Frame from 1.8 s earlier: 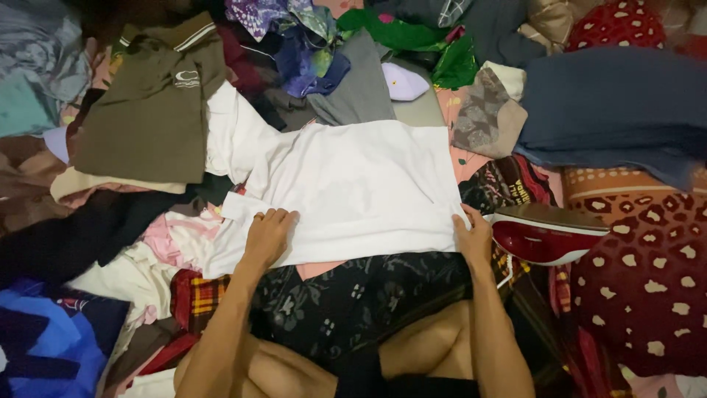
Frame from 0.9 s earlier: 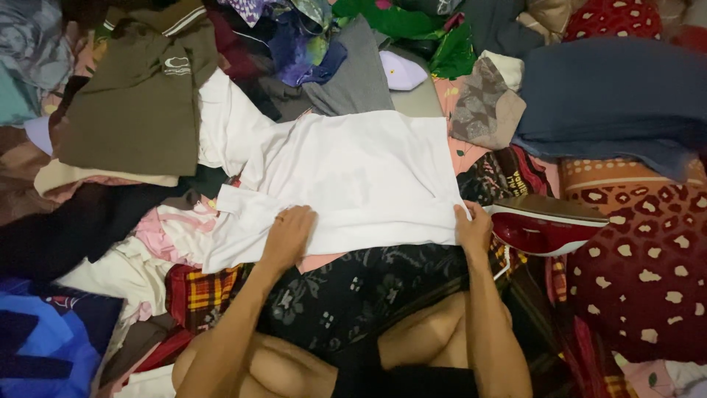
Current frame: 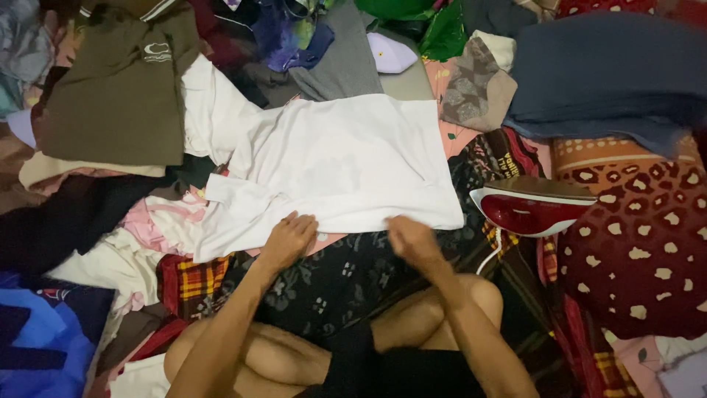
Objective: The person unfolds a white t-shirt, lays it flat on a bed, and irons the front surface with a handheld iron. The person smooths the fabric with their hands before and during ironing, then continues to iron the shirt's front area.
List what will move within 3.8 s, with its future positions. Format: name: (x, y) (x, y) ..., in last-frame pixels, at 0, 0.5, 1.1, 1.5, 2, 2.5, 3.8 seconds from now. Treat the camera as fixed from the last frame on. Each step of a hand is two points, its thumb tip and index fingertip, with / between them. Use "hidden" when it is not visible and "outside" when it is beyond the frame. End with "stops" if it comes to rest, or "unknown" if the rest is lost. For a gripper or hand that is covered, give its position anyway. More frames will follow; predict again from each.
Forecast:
left hand: (316, 234)/(318, 224) (304, 229)/(309, 222) (309, 238)/(307, 230) (295, 235)/(300, 229) (297, 246)/(299, 237) (306, 230)/(306, 215) (311, 210)/(303, 200)
right hand: (387, 226)/(386, 227) (320, 241)/(320, 239) (412, 220)/(410, 218) (442, 206)/(458, 206) (455, 223)/(462, 223) (433, 197)/(433, 180) (446, 191)/(454, 192)

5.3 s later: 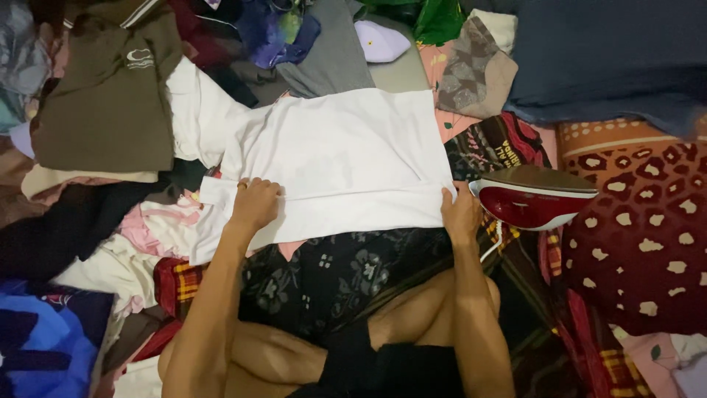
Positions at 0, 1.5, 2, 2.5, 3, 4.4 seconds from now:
left hand: (276, 201)/(278, 196) (189, 223)/(187, 220) (207, 255)/(200, 251) (209, 238)/(202, 245) (214, 243)/(204, 231) (212, 236)/(209, 241)
right hand: (448, 189)/(454, 185) (422, 207)/(422, 202) stops

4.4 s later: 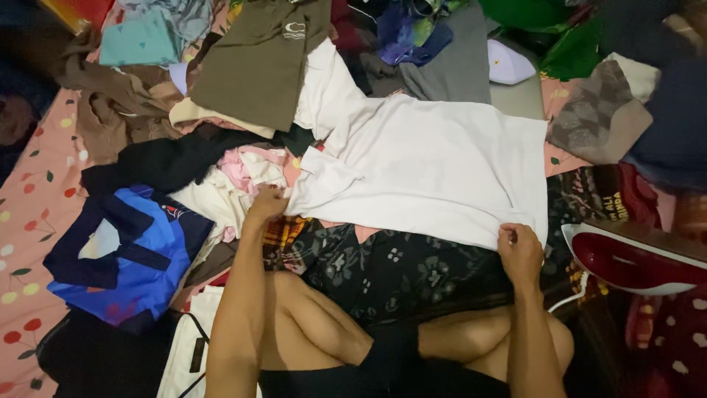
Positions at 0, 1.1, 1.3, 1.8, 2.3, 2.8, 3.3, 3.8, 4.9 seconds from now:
left hand: (293, 201)/(288, 205) (287, 194)/(285, 189) (280, 197)/(276, 194) (288, 194)/(281, 193) (295, 191)/(289, 194) (293, 188)/(288, 193) (286, 190)/(282, 194) (314, 176)/(314, 179) (302, 178)/(277, 162)
right hand: (503, 232)/(505, 228) (505, 232)/(505, 229) (506, 232)/(506, 228) (457, 207)/(458, 203) (322, 200)/(321, 190) (347, 159)/(347, 140) (353, 150)/(351, 125) (350, 160)/(342, 136) (378, 211)/(370, 196)

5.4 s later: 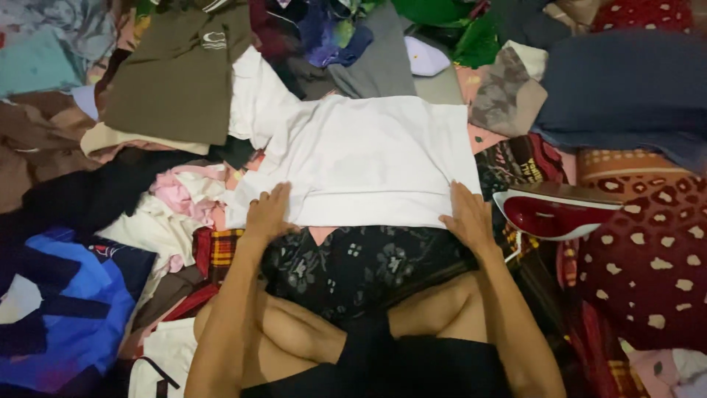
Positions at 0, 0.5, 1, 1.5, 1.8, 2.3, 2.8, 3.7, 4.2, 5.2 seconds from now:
white printed t-shirt: (365, 164) (361, 156) (368, 138) (394, 104) (384, 118) (383, 209) (375, 178) (375, 153) (372, 154) (362, 162)
left hand: (297, 231)/(288, 185) (262, 159)/(262, 160) (259, 159)/(258, 149) (262, 113)/(266, 111) (272, 109)/(266, 104) (275, 88)/(260, 83) (295, 128)/(242, 94) (275, 185)/(270, 183) (284, 217)/(270, 215) (249, 235)/(232, 236)
right hand: (442, 220)/(454, 183) (473, 187)/(479, 183) (494, 138)/(492, 126) (548, 151)/(613, 101) (580, 157)/(658, 125) (510, 161)/(518, 151) (449, 169)/(502, 127) (482, 201)/(488, 200) (479, 210)/(487, 211) (482, 238)/(490, 234)

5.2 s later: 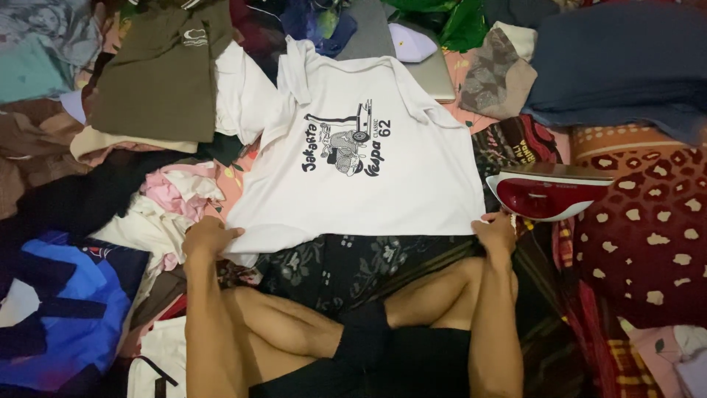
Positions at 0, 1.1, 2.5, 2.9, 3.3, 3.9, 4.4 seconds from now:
red and white iron: (546, 195) (546, 195) (546, 195) (539, 190) (567, 183) (368, 197) (350, 207)
left hand: (241, 231)/(224, 232) (248, 186)/(237, 188) (281, 186)/(267, 165) (306, 206)/(286, 180) (307, 210)/(286, 179) (315, 229)/(285, 184) (314, 239)/(287, 183)
right hand: (476, 223)/(484, 219) (482, 212)/(494, 211) (523, 206)/(552, 220) (532, 194)/(548, 191) (570, 180)/(592, 181) (355, 188)/(354, 160) (330, 205)/(324, 181)

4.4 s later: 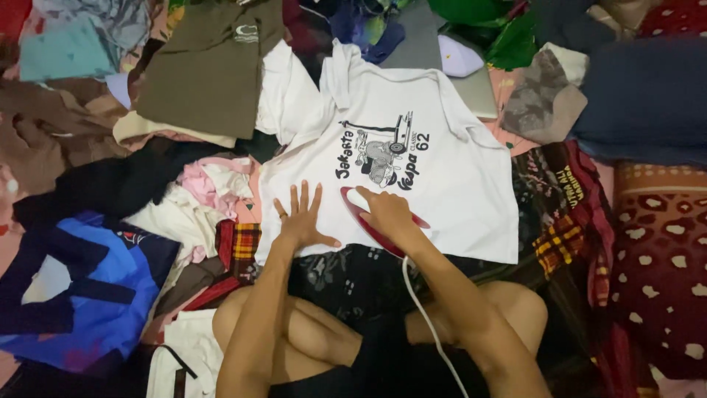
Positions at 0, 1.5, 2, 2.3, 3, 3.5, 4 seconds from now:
red and white iron: (381, 219) (374, 218) (373, 218) (372, 223) (356, 212) (326, 200) (311, 202)
left hand: (342, 247)/(319, 187) (338, 242)/(297, 191) (337, 243)/(292, 192) (325, 226)/(271, 186) (264, 206)/(259, 208) (264, 218)/(263, 221) (263, 222)/(262, 224)
right hand: (362, 214)/(357, 189) (352, 213)/(348, 186) (351, 213)/(352, 186) (350, 220)/(346, 193) (335, 213)/(325, 188) (303, 202)/(302, 178) (292, 207)/(285, 182)

